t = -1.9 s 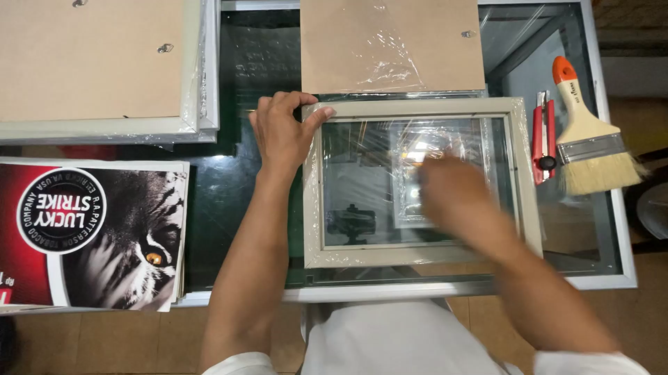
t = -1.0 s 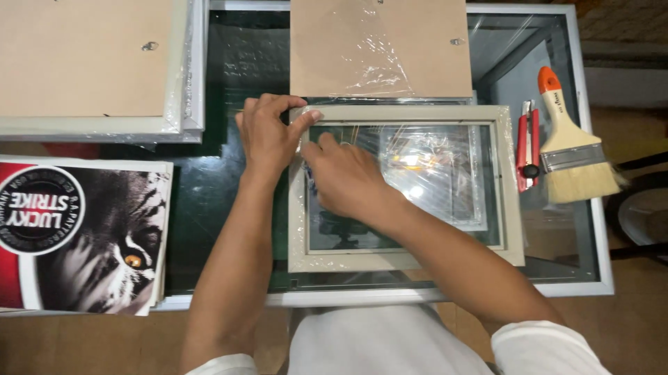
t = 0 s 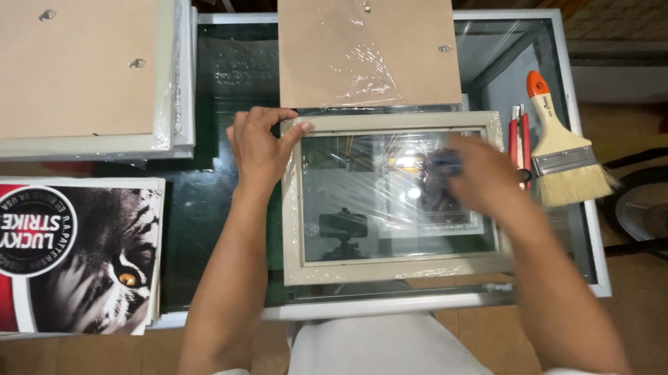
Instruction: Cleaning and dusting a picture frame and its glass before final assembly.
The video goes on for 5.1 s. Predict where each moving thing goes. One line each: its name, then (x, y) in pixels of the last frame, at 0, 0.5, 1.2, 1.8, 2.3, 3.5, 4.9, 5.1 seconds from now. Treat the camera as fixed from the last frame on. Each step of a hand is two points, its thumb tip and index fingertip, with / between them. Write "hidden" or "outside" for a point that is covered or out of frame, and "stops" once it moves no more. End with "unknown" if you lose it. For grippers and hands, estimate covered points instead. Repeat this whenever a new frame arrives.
blue cleaning cloth: (443, 167) (297, 176) (297, 184) (389, 185) (468, 186) (362, 220) (305, 235) (423, 225)
right hand: (460, 185)/(450, 151) (315, 186)/(300, 154) (314, 182)/(297, 158) (346, 191)/(340, 171) (481, 200)/(478, 181) (383, 240)/(359, 211) (326, 235)/(304, 219) (442, 252)/(422, 212)

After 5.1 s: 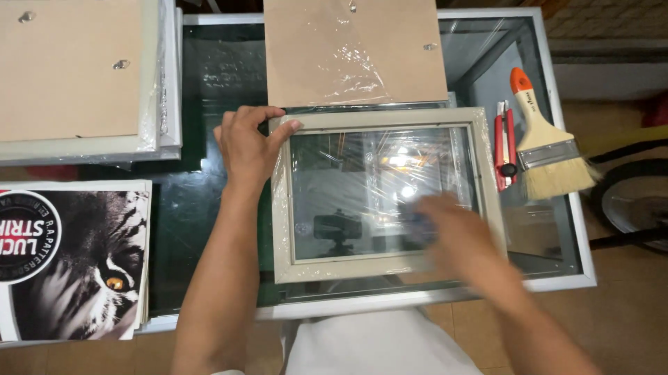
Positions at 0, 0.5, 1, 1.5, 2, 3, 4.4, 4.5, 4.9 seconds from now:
blue cleaning cloth: (417, 222) (307, 224) (418, 192) (436, 191) (307, 181) (421, 164) (294, 179) (305, 222) (437, 139)
left hand: (298, 128)/(282, 118) (301, 127)/(283, 118) (301, 125)/(286, 117) (300, 129)/(285, 119) (299, 128)/(283, 117) (293, 128)/(278, 119) (282, 114)/(279, 115) (280, 111)/(278, 115) (341, 157)/(342, 152)
right hand: (437, 248)/(416, 209) (327, 226)/(310, 207) (435, 207)/(423, 179) (450, 218)/(435, 180) (329, 194)/(310, 167) (439, 181)/(419, 158) (319, 170)/(291, 160) (327, 214)/(299, 209) (424, 152)/(438, 123)

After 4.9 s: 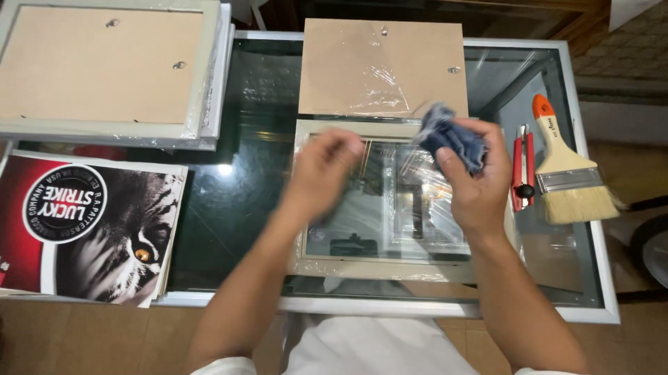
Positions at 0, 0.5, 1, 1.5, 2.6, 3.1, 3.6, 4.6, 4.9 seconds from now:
blue cleaning cloth: (451, 138) (362, 163) (345, 145) hidden hidden hidden hidden hidden hidden
left hand: (361, 149)/(363, 145) (380, 172)/(373, 153) (328, 135)/(337, 129) (463, 136)/(467, 137) (439, 176)/(440, 184) (413, 234)/(415, 232) (406, 252)/(404, 242) (352, 188)/(354, 185) (343, 187)/(341, 192)
right hand: (438, 148)/(453, 124) (399, 223)/(397, 161) (498, 141)/(497, 125) (496, 144)/(485, 132) (486, 144)/(481, 133) (434, 126)/(433, 121) (434, 129)/(434, 117) stops

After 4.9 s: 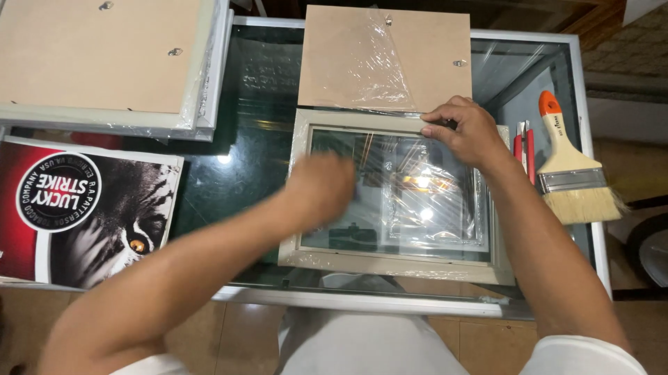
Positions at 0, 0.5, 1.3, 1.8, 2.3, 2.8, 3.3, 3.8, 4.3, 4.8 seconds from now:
blue cleaning cloth: hidden (347, 247) hidden hidden hidden hidden hidden hidden hidden (366, 187)
left hand: (334, 188)/(333, 192) (329, 243)/(326, 238) (368, 126)/(367, 128) (399, 138)/(402, 148) (415, 184)/(410, 191) (446, 248)/(442, 251) (467, 249)/(461, 255) (463, 150)/(459, 157) (368, 155)/(381, 149) (361, 178)/(379, 169)
right hand: (425, 133)/(425, 121) (426, 136)/(426, 123) (426, 135)/(426, 124) (424, 137)/(424, 126) (429, 137)/(428, 125) (458, 133)/(456, 127) (469, 130)/(467, 123) (466, 133)/(466, 131) (458, 139)/(460, 131) (463, 140)/(464, 131)

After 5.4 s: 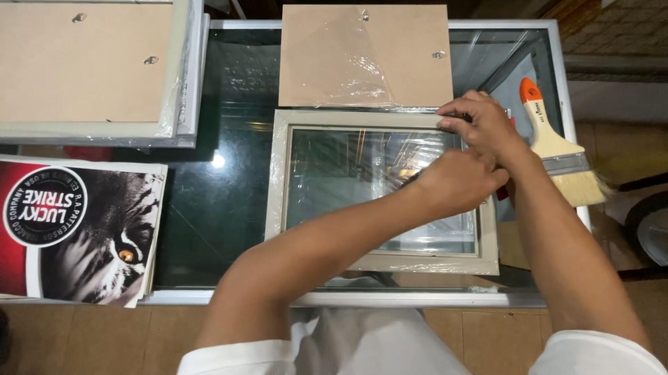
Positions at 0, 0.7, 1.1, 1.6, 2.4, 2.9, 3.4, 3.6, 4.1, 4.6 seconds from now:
blue cleaning cloth: (415, 182) (373, 196) (345, 205) (392, 206) (467, 208) (303, 224) (468, 220) (348, 227) (483, 233) (304, 234)
left hand: (478, 181)/(489, 177) (443, 186)/(455, 183) (339, 199)/(352, 195) (458, 186)/(474, 182) (463, 196)/(475, 193) (288, 235)/(305, 216) (457, 205)/(473, 206) (335, 226)/(352, 215) (473, 217)/(491, 220) (285, 244)/(304, 225)

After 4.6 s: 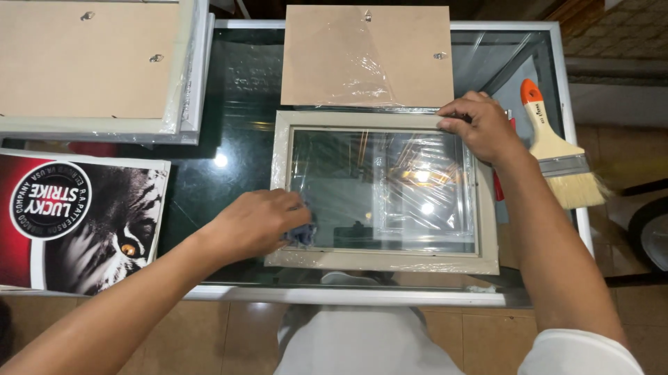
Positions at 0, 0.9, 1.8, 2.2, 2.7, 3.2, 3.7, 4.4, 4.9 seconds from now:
blue cleaning cloth: (302, 229) (350, 186) hidden hidden hidden hidden hidden hidden hidden
left hand: (283, 238)/(302, 220) (337, 190)/(357, 170) (386, 139)/(391, 130) (459, 136)/(458, 141) (448, 132)/(447, 132) (426, 158)/(425, 153) (404, 193)/(410, 190) (369, 158)/(373, 155) (361, 150)/(361, 149)

